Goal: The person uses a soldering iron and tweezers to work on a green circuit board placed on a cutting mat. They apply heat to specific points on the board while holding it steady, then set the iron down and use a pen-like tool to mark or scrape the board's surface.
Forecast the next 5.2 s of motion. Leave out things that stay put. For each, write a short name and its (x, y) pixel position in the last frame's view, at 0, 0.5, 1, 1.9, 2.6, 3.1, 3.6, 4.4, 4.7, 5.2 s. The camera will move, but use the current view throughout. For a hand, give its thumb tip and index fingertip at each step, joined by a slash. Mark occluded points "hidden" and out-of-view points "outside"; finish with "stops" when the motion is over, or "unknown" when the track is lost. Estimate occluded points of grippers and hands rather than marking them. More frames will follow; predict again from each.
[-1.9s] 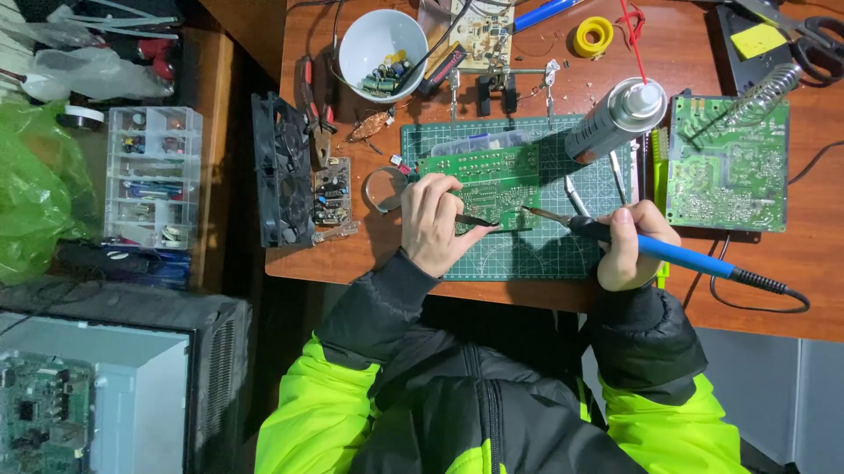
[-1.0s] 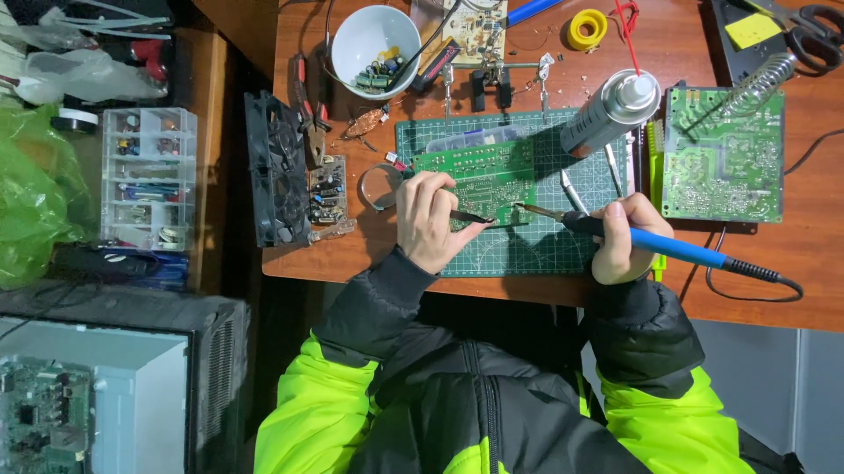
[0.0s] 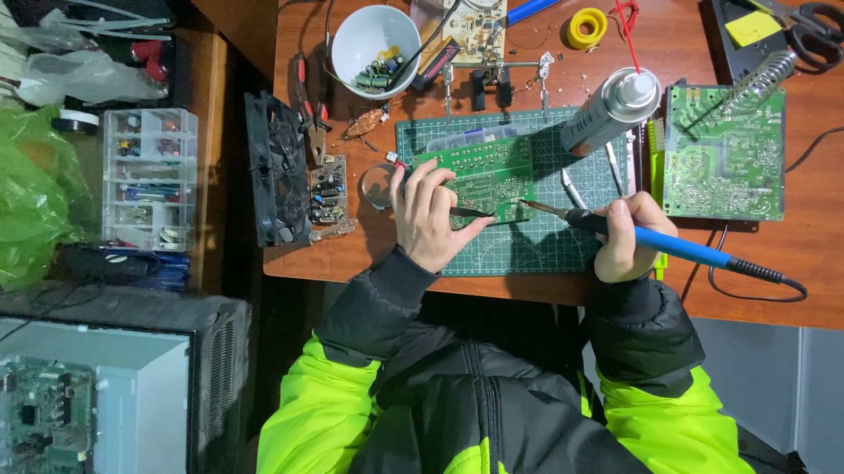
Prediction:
blue soldering iron: (653, 240) (651, 241) (653, 240) (651, 242) (646, 246) (642, 246) (642, 245) (647, 246) (636, 247) (635, 245)
right hand: (621, 196)/(604, 218) (620, 199)/(603, 223) (622, 197)/(605, 219) (621, 199)/(604, 219) (615, 203)/(604, 229) (610, 204)/(604, 231) (611, 203)/(604, 229) (619, 200)/(607, 229) (606, 204)/(596, 231) (603, 203)/(596, 231)

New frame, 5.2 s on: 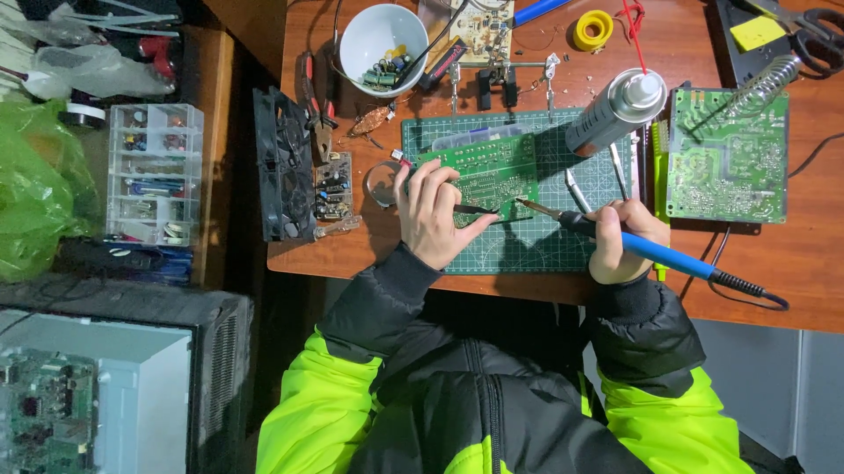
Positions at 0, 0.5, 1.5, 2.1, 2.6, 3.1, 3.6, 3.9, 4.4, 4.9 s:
blue soldering iron: (638, 245) (640, 245) (645, 245) (650, 244) (647, 246) (647, 246) (652, 247) (662, 253) (664, 257) (669, 267)
black tweezers: (466, 208) (466, 208) (464, 208) (464, 209) (464, 208) (463, 208) (463, 209) (463, 211) (457, 223) (496, 242)
left hand: (494, 213)/(456, 208) (493, 214)/(454, 209) (495, 213)/(453, 209) (495, 213)/(453, 209) (495, 214)/(454, 210) (494, 213)/(454, 210) (494, 214)/(453, 210) (494, 216)/(455, 210) (486, 235)/(447, 222) (497, 249)/(493, 234)
right hand: (607, 203)/(599, 230) (609, 201)/(601, 229) (617, 201)/(608, 229) (627, 197)/(610, 222) (619, 200)/(607, 226) (621, 201)/(609, 228) (626, 198)/(611, 225) (640, 211)/(626, 236) (653, 222)/(633, 238) (661, 236)/(636, 240)

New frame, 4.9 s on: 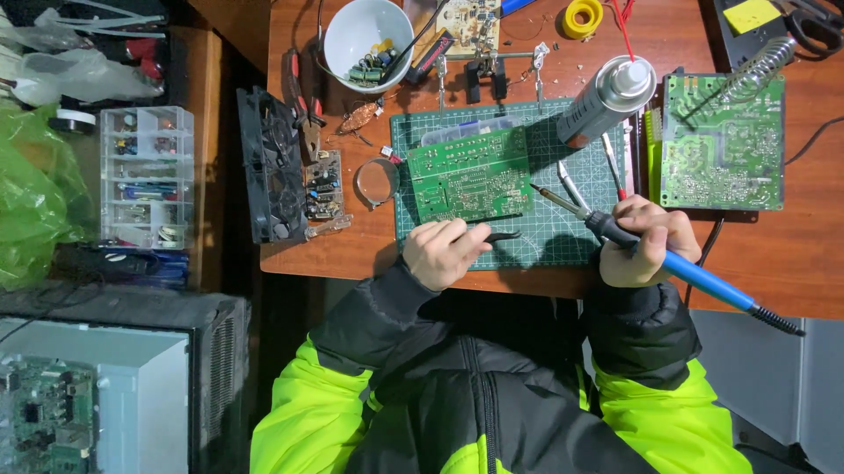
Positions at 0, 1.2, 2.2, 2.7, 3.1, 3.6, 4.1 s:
black tweezers: (489, 237) (504, 225) (504, 224) (505, 225) (501, 227) (478, 212) (469, 199)
left hand: (491, 244)/(486, 229) (498, 222)/(510, 218) (494, 224)/(512, 218) (500, 221)/(511, 222) (510, 230)/(512, 220) (489, 221)/(491, 204) (471, 209)/(470, 192)
right hand: (656, 228)/(631, 231) (644, 222)/(623, 225) (647, 215)/(628, 223) (646, 213)/(627, 221) (645, 214)/(626, 223) (647, 216)/(631, 227) (631, 215)/(616, 225)

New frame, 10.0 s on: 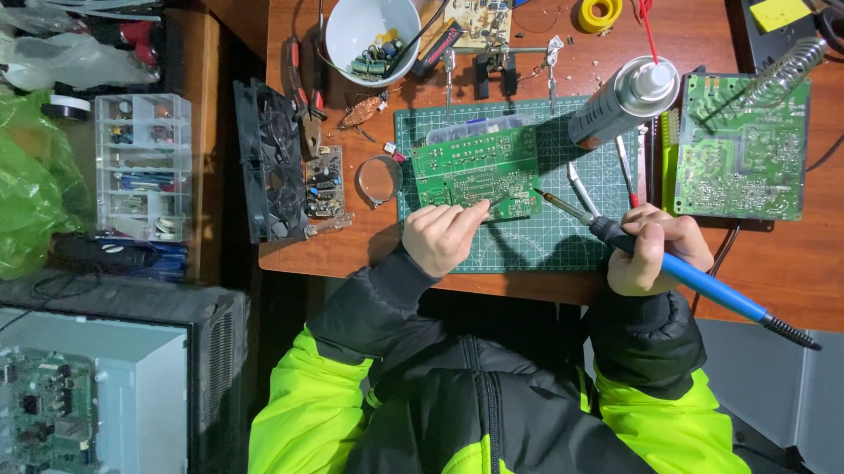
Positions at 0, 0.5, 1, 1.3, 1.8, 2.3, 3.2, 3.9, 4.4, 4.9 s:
blue soldering iron: (673, 265) (673, 264) (678, 265) (680, 265) (681, 265) (681, 266) (680, 263) (675, 264) (656, 268) (663, 271)
black tweezers: (481, 207) (481, 205) (493, 200) (496, 197) (495, 195) (496, 199) (486, 212) (472, 215) (470, 201) (478, 203)
left hand: (486, 212)/(487, 203) (485, 211)/(484, 200) (501, 204)/(500, 194) (502, 198)/(500, 191) (501, 198)/(501, 190) (502, 205)/(502, 194) (494, 220)/(464, 213) (489, 228)/(454, 216) (472, 209)/(471, 204) (481, 210)/(487, 193)
right hand: (653, 221)/(638, 236) (654, 221)/(640, 237) (665, 222)/(654, 239) (668, 222)/(656, 237) (669, 223)/(656, 235) (668, 223)/(654, 236) (668, 220)/(655, 236) (654, 222)/(641, 237) (616, 220)/(613, 245) (633, 222)/(629, 243)

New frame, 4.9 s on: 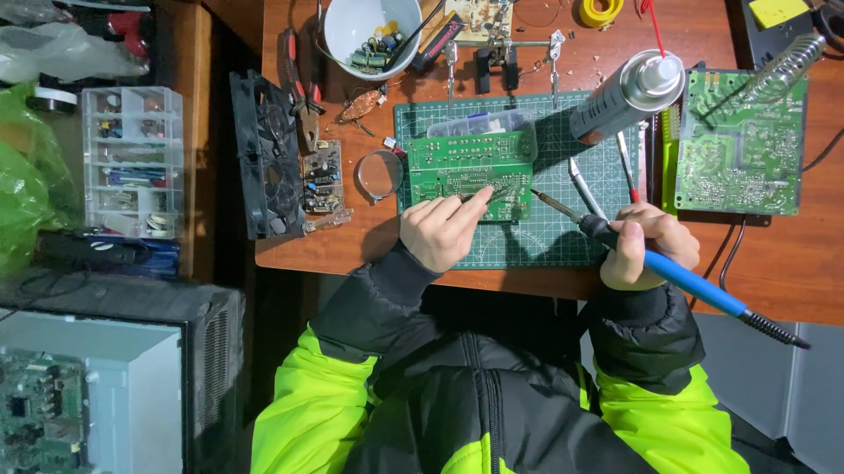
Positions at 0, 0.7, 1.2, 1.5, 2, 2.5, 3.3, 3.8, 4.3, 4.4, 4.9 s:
right hand: (634, 218)/(629, 238) (632, 218)/(630, 239) (625, 215)/(622, 236) (620, 211)/(616, 236) stops

